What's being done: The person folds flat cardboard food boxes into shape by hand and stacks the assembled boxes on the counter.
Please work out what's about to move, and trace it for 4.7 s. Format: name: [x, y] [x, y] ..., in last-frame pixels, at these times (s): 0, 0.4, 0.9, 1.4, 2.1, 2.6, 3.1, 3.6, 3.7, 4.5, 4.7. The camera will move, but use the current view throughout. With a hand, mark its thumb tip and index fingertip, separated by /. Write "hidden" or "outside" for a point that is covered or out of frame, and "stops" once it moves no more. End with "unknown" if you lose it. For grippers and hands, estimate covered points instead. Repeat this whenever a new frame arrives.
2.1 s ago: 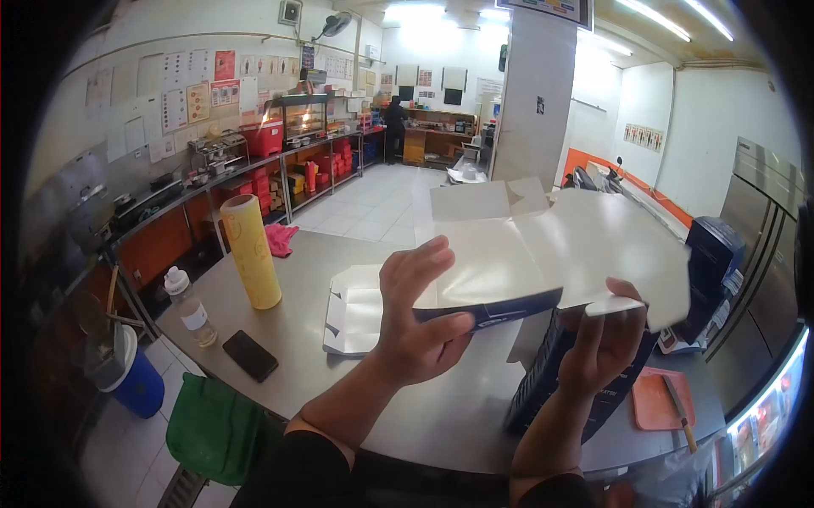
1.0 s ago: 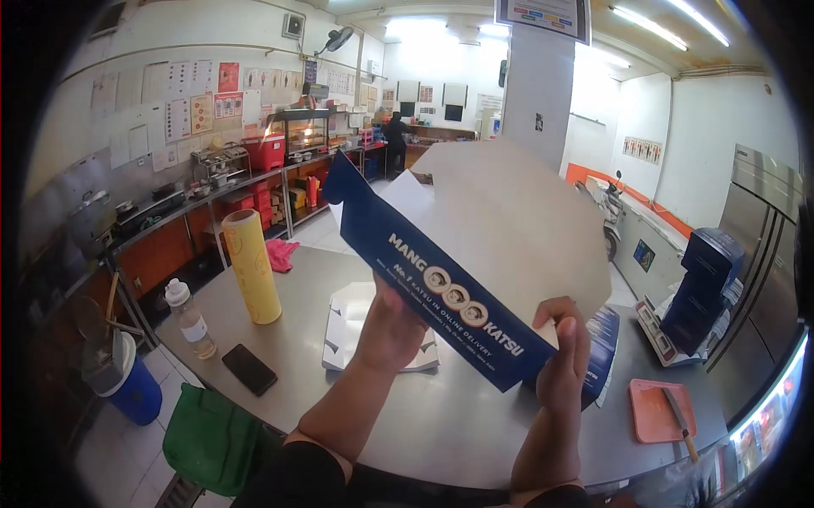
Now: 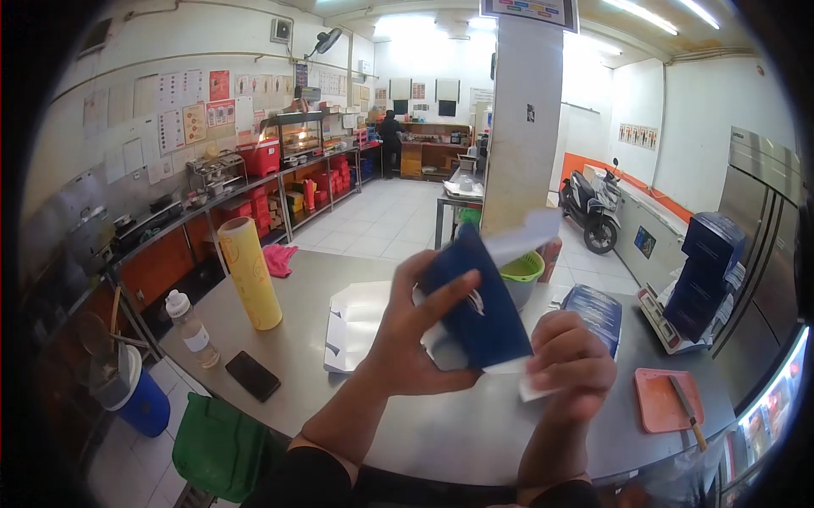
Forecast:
blue cardboard food box: [483, 302] [491, 357] [506, 289] [506, 276] [508, 266] [522, 355] [505, 375] [490, 367] [491, 361] [515, 326] [512, 325]
left hand: [472, 372]/[480, 281] [477, 407]/[511, 359] [490, 367]/[494, 320] [488, 354]/[483, 306] [487, 343]/[470, 289] [487, 430]/[533, 397] [469, 457]/[514, 410] [469, 430]/[501, 386] [473, 422]/[501, 382] [482, 395]/[499, 361] [482, 386]/[500, 353]
right hand: [579, 410]/[540, 366] [639, 356]/[579, 290] [492, 355]/[492, 324] [480, 348]/[489, 338] [500, 327]/[509, 324] [577, 334]/[554, 334] [531, 356]/[538, 356] [504, 347]/[528, 347] [509, 343]/[532, 348] [505, 342]/[511, 349] [516, 331]/[512, 332]

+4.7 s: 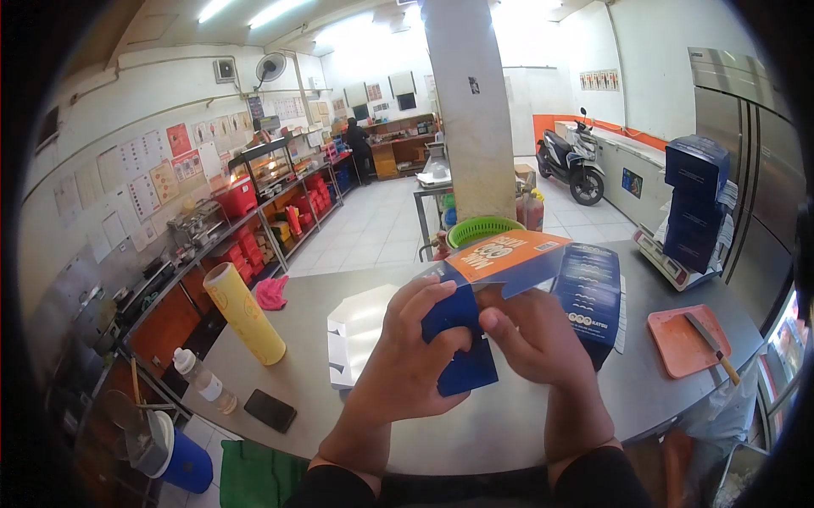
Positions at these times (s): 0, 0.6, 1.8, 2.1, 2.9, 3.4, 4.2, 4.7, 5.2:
blue cardboard food box: [477, 311] [392, 315] [402, 295] [401, 303] [388, 327] [380, 326] [389, 347] [744, 185] [642, 188]
stack of nested blue boxes: [588, 298] [588, 298] [553, 288] [546, 315] [496, 370] [500, 374] [485, 476] [485, 476] [559, 390]
left hand: [466, 378]/[467, 344] [428, 364]/[374, 331] [428, 349]/[402, 312] [429, 358]/[393, 320] [417, 384]/[365, 357] [422, 381]/[366, 366] [492, 424]/[394, 486] [693, 374]/[700, 371] [612, 316]/[606, 302]
right hand: [475, 319]/[480, 318] [547, 271]/[562, 261] [577, 211]/[585, 214] [631, 258]/[642, 263] [575, 304]/[575, 288] [604, 304]/[596, 294] [654, 263]/[647, 233] [725, 248]/[731, 191] [656, 211]/[656, 171]

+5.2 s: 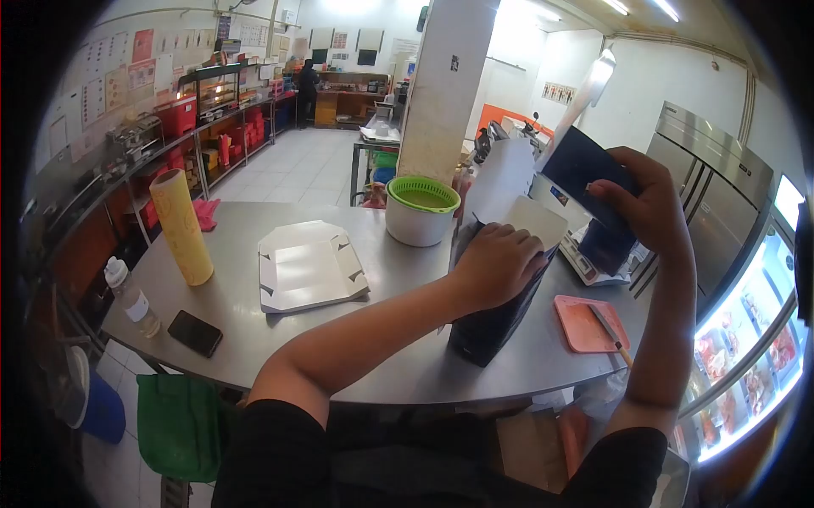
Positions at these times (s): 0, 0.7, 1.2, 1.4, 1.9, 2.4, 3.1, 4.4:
blue cardboard food box: [582, 171] [525, 209] [503, 218] [502, 215] [495, 212] [497, 224] [513, 221] [538, 233]
stack of nested blue boxes: [493, 311] [490, 329] [484, 325] [486, 323] [482, 318] [486, 322] [510, 302] [532, 308]
left hand: [539, 262]/[535, 252] [542, 278]/[540, 274] [526, 274]/[526, 265] [521, 271]/[520, 264] [515, 271]/[514, 266] [514, 279]/[500, 258] [520, 282]/[519, 242] [520, 248]/[520, 242]
right hand: [589, 186]/[595, 165] [535, 230]/[537, 210] [513, 234]/[526, 222] [512, 229]/[526, 221] [508, 227]/[526, 222] [510, 251]/[520, 243] [543, 207]/[530, 196] [574, 219]/[565, 223]

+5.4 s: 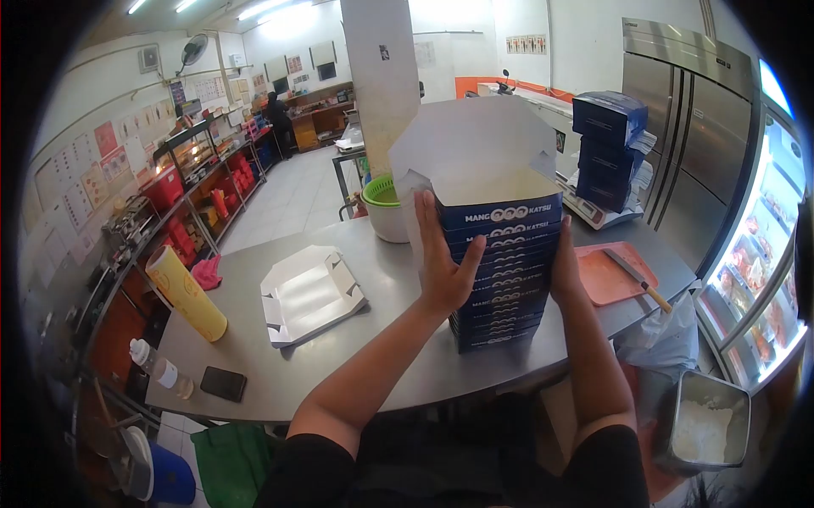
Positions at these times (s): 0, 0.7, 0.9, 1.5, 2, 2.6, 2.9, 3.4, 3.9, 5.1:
blue cardboard food box: [490, 190] [499, 190] [496, 185] [353, 18] [319, 13] hidden hidden hidden hidden [387, 24]
stack of nested blue boxes: [499, 273] [502, 269] [495, 264] [400, 135] [344, 134] [357, 148] [352, 143] [355, 167] [362, 159] [391, 135]
left hand: [481, 239]/[425, 195] [467, 266]/[426, 229] [462, 297]/[438, 270] [375, 214]/[365, 192] [306, 203]/[282, 185] [325, 194]/[310, 189] [323, 194]/[304, 188] [320, 193]/[306, 187] [327, 196]/[304, 182] [355, 205]/[311, 177]
right hand: [567, 215]/[532, 216] [585, 248]/[563, 229] [549, 291]/[534, 276] [459, 230]/[498, 154] [400, 247]/[424, 159] [414, 229]/[438, 144] [413, 224]/[436, 145] [407, 209]/[436, 148] [422, 190]/[445, 149] [459, 168]/[458, 155]

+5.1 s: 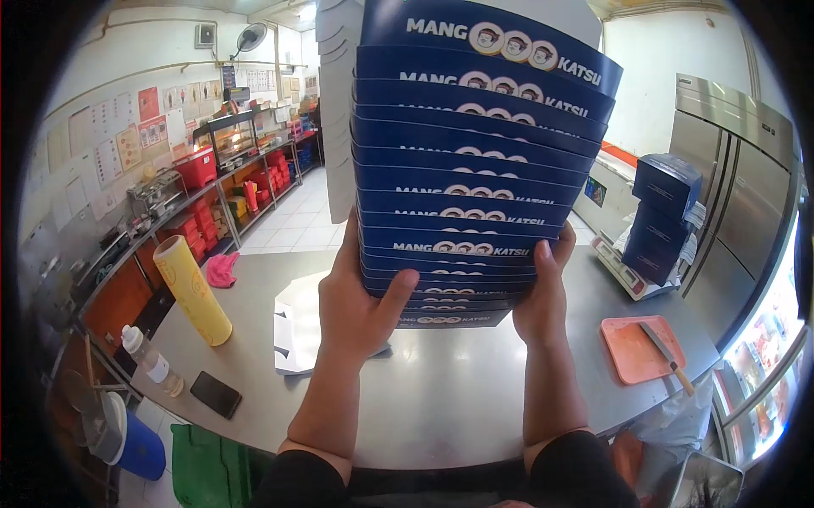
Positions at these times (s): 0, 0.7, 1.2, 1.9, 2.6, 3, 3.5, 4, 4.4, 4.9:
blue cardboard food box: [490, 36] [523, 61] [542, 80] hidden hidden [512, 116] [512, 130] [491, 180] [492, 212] [488, 224]
stack of nested blue boxes: [471, 178] [483, 189] [490, 196] [467, 239] [460, 222] [452, 213] [454, 211] [453, 254] [480, 294] [497, 304]
left hand: [414, 264]/[358, 208] [427, 274]/[364, 207] [434, 279]/[371, 209] [433, 288]/[388, 239] [438, 286]/[390, 233] [437, 287]/[394, 240] [438, 289]/[388, 232] [438, 300]/[404, 243] [470, 305]/[432, 240] [442, 295]/[413, 237]
right hand: [546, 238]/[537, 215] [576, 238]/[542, 208] [590, 234]/[536, 205] [618, 237]/[551, 199] [620, 230]/[540, 206] [631, 228]/[541, 207] [638, 231]/[543, 209] [639, 230]/[571, 201] [581, 221]/[549, 213] [546, 220]/[550, 209]

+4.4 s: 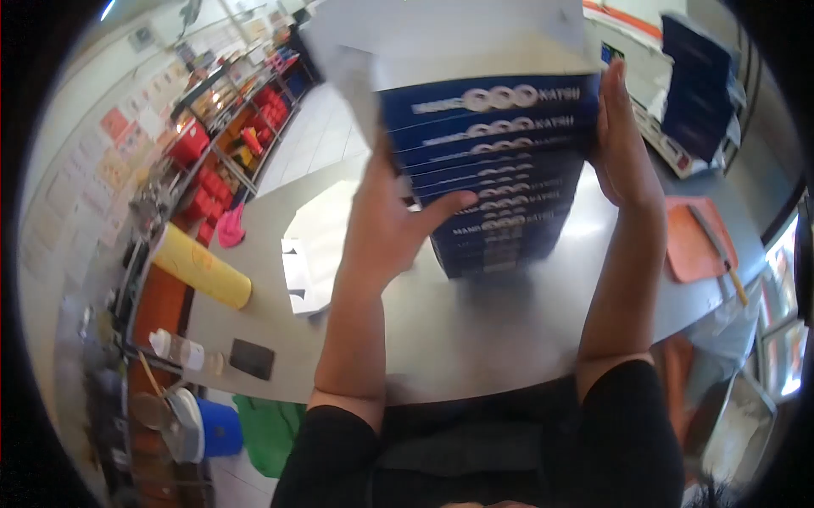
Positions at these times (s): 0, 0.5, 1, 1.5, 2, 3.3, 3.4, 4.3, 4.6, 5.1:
blue cardboard food box: [483, 70] [480, 85] [468, 82] [468, 82] [468, 82] [468, 82] [468, 82] [468, 82] hidden hidden
stack of nested blue boxes: [496, 178] [521, 187] [500, 194] [486, 181] stops
flat cardboard box blank: [318, 248] [318, 248] [318, 248] [318, 248] [316, 252] [282, 267] [272, 269] [320, 228] [286, 227] [268, 223]
left hand: [473, 200]/[405, 122] [433, 192]/[377, 125] [424, 192]/[369, 130] [364, 180]/[346, 163] [389, 259]/[387, 240] outside/[135, 383] [156, 415]/[144, 286] [336, 262]/[321, 185] [310, 245]/[291, 172] [315, 249]/[269, 165]
right hand: [614, 63]/[563, 61] [561, 65]/[563, 54] [575, 72]/[567, 45] [684, 110]/[647, 63] [641, 124]/[612, 85] [430, 319]/[328, 235] [444, 300]/[338, 263] [504, 345]/[453, 293] [457, 339]/[413, 261] [461, 357]/[419, 297]

